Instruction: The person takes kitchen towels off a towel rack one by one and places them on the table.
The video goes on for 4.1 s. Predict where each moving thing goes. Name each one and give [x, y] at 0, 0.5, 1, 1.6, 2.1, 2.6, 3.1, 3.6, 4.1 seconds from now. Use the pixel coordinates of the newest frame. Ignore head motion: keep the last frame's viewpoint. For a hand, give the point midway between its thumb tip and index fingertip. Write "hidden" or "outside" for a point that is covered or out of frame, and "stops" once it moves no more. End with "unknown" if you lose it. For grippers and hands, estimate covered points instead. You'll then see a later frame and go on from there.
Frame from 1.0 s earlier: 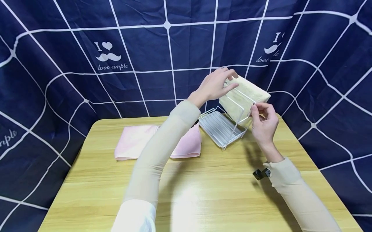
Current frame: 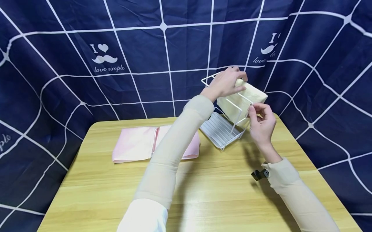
pale yellow kitchen towel: [241, 99] [241, 100] [241, 100] [244, 98] [243, 92] [244, 82] [239, 72] [225, 66] [206, 73]
left hand: [252, 84] [252, 84] [253, 85] [253, 83] [248, 75] [243, 64] [233, 53] [219, 46] [201, 46]

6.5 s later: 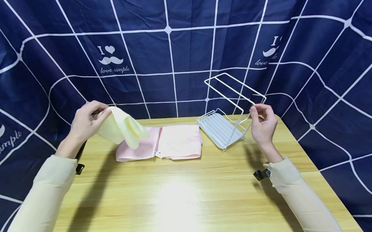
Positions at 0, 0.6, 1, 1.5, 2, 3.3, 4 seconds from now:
pale yellow kitchen towel: [121, 127] [104, 139] [90, 150] [81, 161] [86, 160] [100, 149] [104, 148]
left hand: [112, 110] [94, 124] [81, 136] [74, 148] [85, 145] [104, 133] [109, 132]

